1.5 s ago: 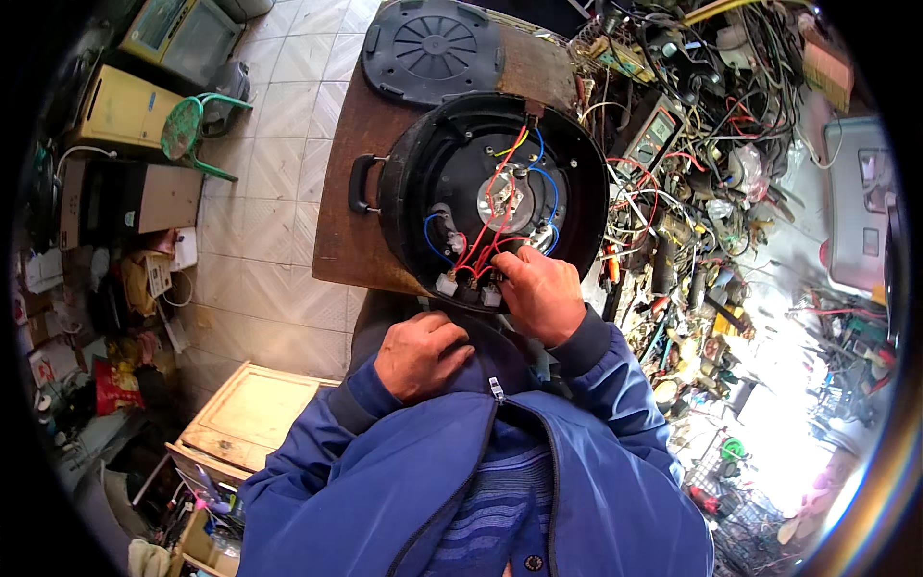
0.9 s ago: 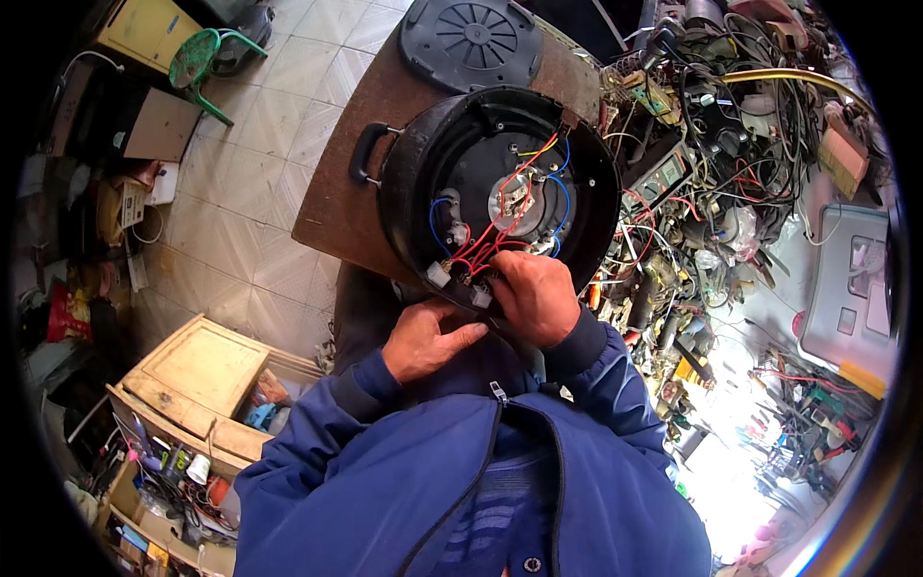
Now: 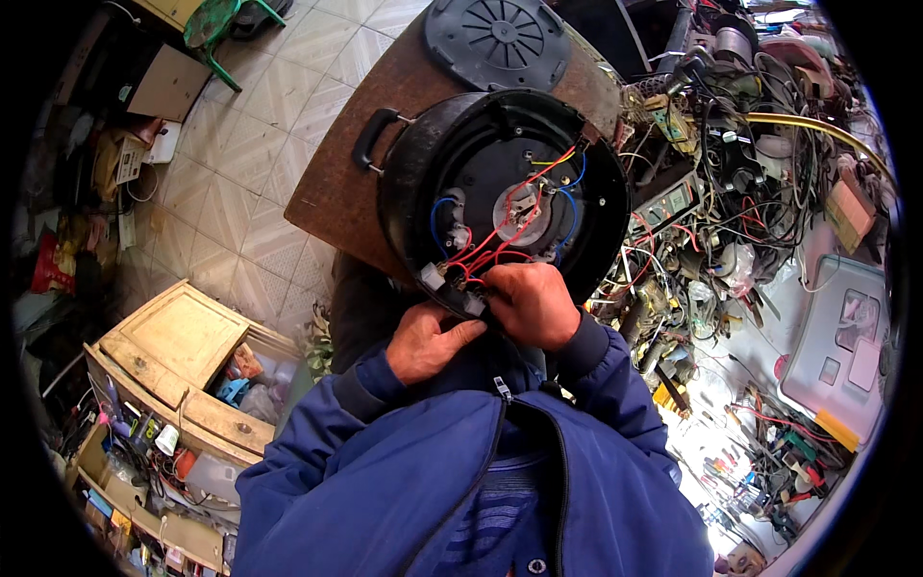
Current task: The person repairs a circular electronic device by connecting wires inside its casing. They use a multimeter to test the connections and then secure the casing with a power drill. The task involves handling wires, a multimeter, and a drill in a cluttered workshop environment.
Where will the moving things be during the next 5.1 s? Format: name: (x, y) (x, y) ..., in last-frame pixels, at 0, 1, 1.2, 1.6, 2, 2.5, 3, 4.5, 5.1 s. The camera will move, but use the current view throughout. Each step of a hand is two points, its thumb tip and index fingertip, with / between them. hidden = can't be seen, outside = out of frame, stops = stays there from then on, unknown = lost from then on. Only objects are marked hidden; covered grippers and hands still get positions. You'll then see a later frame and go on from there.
left hand: (481, 327)/(480, 308) (482, 325)/(479, 306) (482, 327)/(478, 306) (481, 325)/(477, 303) (481, 325)/(477, 300) (478, 325)/(474, 306) (468, 318)/(470, 289) (479, 323)/(477, 303) (484, 324)/(482, 306)
right hand: (494, 298)/(487, 283) (539, 272)/(535, 259) (522, 282)/(525, 267) (514, 283)/(504, 266) (508, 290)/(499, 273) (511, 262)/(504, 246) (506, 263)/(506, 249) (507, 283)/(498, 272) (503, 283)/(493, 275)

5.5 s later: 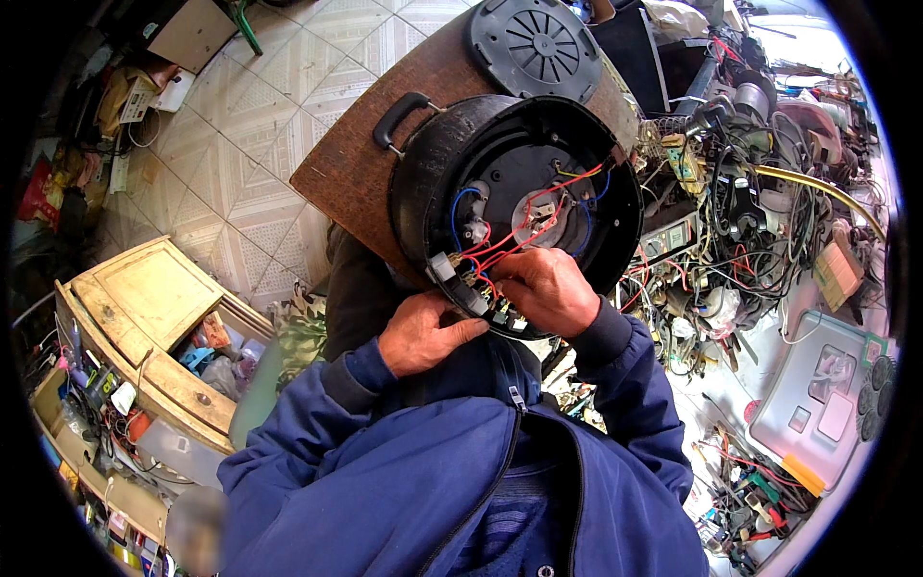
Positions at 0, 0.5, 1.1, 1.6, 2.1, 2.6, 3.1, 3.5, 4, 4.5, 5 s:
left hand: (483, 329)/(480, 309) (481, 328)/(480, 307) (476, 326)/(472, 305) (472, 323)/(469, 303) (472, 324)/(472, 303) (477, 324)/(471, 309) (475, 325)/(473, 308) (472, 320)/(471, 305) (453, 315)/(443, 316) (396, 262)/(390, 269) (396, 264)/(386, 268)
right hand: (504, 290)/(495, 278) (493, 294)/(489, 286) (508, 291)/(499, 279) (518, 292)/(516, 273) (493, 305)/(487, 296) (500, 291)/(493, 282) (489, 297)/(485, 291) (570, 300)/(576, 285) (546, 324)/(541, 310) (548, 311)/(547, 297) (556, 317)/(547, 309)

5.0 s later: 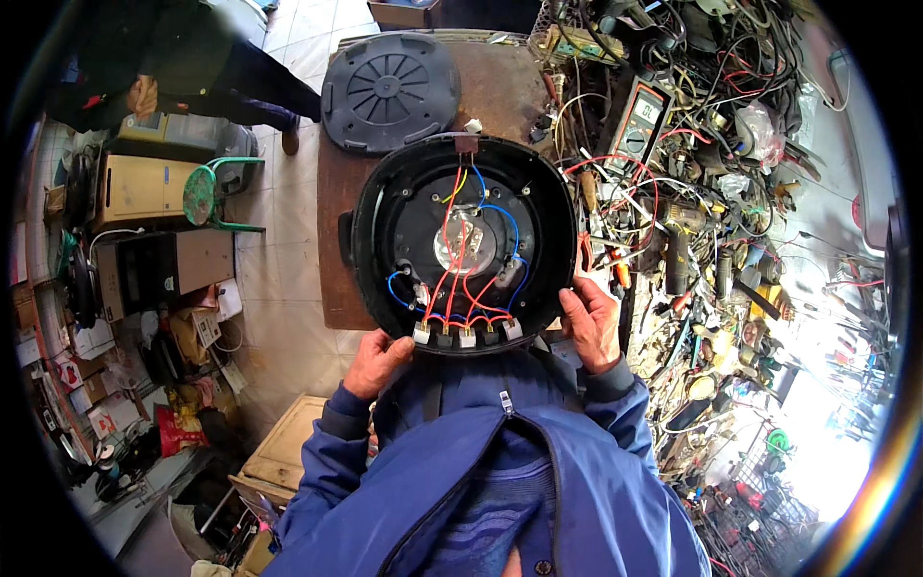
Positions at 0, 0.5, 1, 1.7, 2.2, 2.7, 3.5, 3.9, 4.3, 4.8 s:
left hand: (407, 339)/(412, 341) (396, 333)/(406, 331) (390, 324)/(399, 315) (374, 291)/(384, 279) (376, 278)/(385, 268) (376, 264)/(381, 258) (374, 272)/(379, 253) (312, 195)/(331, 200) (334, 147)/(359, 150) (345, 236)/(353, 213)
right hand: (560, 291)/(557, 285) (553, 288)/(552, 279) (548, 283)/(548, 275) (552, 285)/(550, 279) (549, 279)/(548, 285) (551, 280)/(556, 287) (549, 286)/(548, 282) (549, 289)/(548, 288) (565, 297)/(549, 292) (576, 278)/(573, 275)

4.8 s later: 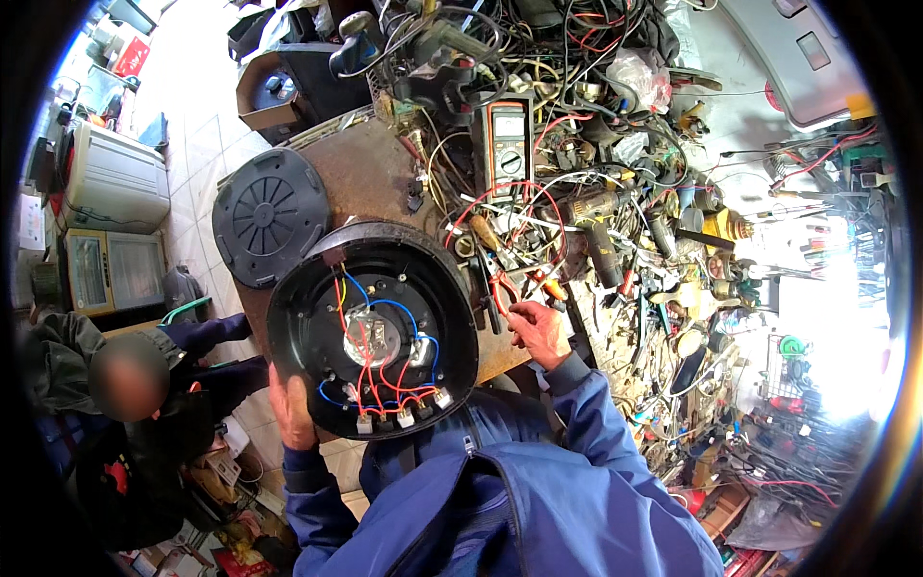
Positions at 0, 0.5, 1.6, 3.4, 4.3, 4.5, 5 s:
black electric cooking pot with exposed wiring: (372, 330) (350, 333) (318, 323) (370, 330) (377, 330) (380, 336) (350, 346)
power cord with white connector: hidden hidden (550, 424) (468, 244) (450, 235) (454, 247) (466, 298)
left hand: (285, 375)/(286, 347) (270, 371)/(274, 355) (244, 353)/(250, 350) (340, 401)/(316, 384) (348, 403)/(322, 383) (347, 407)/(322, 386) (289, 411)/(263, 379)
right hand: (507, 317)/(506, 312) (497, 343)/(498, 336) (547, 426)/(552, 422) (450, 269)/(454, 251) (436, 254)/(432, 241) (443, 264)/(437, 248) (446, 312)/(445, 294)

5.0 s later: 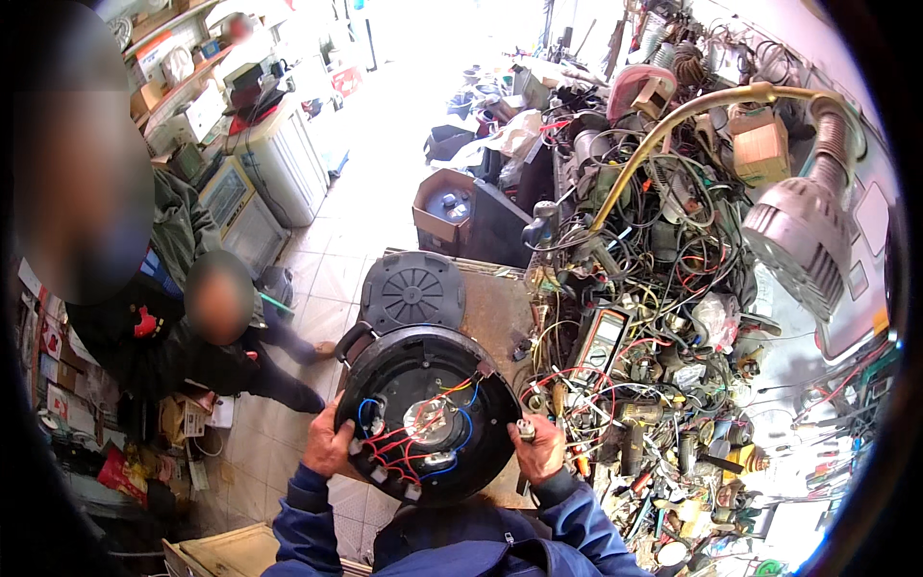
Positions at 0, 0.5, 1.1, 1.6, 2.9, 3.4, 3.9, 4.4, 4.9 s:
black electric cooking pot with exposed wiring: (430, 414) (441, 429) (446, 434) (457, 437) (456, 436) (456, 435) (453, 431) (477, 435) (444, 433)
power cord with white connector: (526, 428) (520, 498) (505, 509) (573, 455) (539, 455) (532, 457) (545, 455) (579, 448) (596, 449)
left hand: (349, 423)/(349, 391) (381, 386)/(397, 363) (414, 385)/(426, 367) (348, 415)/(346, 399) (509, 466)/(519, 443) (512, 466)/(522, 446) (528, 460)/(526, 451) (399, 482)/(366, 454) (410, 481)/(387, 437)
right hand: (508, 430)/(515, 419) (499, 489)/(510, 500) (492, 510)/(499, 517) (560, 472)/(572, 448) (543, 465)/(544, 451) (540, 465)/(537, 452) (550, 461)/(545, 447) (575, 455)/(572, 442) (586, 456)/(583, 443)

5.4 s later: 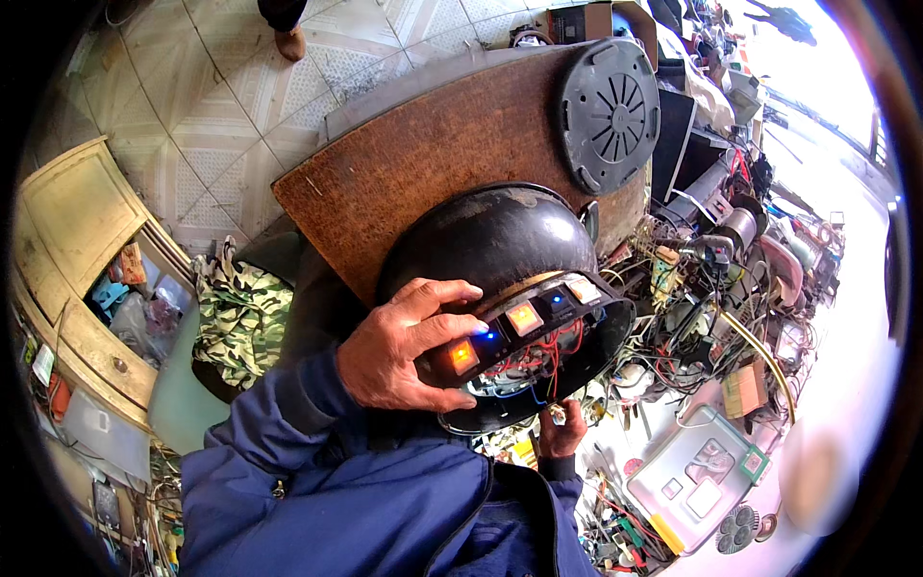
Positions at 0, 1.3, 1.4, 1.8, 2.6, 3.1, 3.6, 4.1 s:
black electric cooking pot with exposed wiring: (502, 306) (504, 306) (503, 308) (504, 306) (502, 304) (499, 301) (486, 292) (474, 273)
power cord with white connector: (557, 414) (552, 416) (552, 417) (554, 415) (557, 414) (552, 410) (525, 384) (524, 372)
left hand: (465, 405)/(484, 325) (533, 364)/(574, 284) (522, 370)/(556, 292) (509, 375)/(533, 300) (465, 383)/(484, 341) (442, 387)/(451, 358) (497, 307)/(504, 259) (496, 244)/(503, 216)
right hand: (543, 411)/(555, 402) (539, 410)/(551, 403) (537, 410)/(551, 402) (538, 409)/(552, 402) (544, 409)/(555, 401) (540, 405)/(552, 398) (513, 386)/(529, 373) (516, 381)/(528, 371)

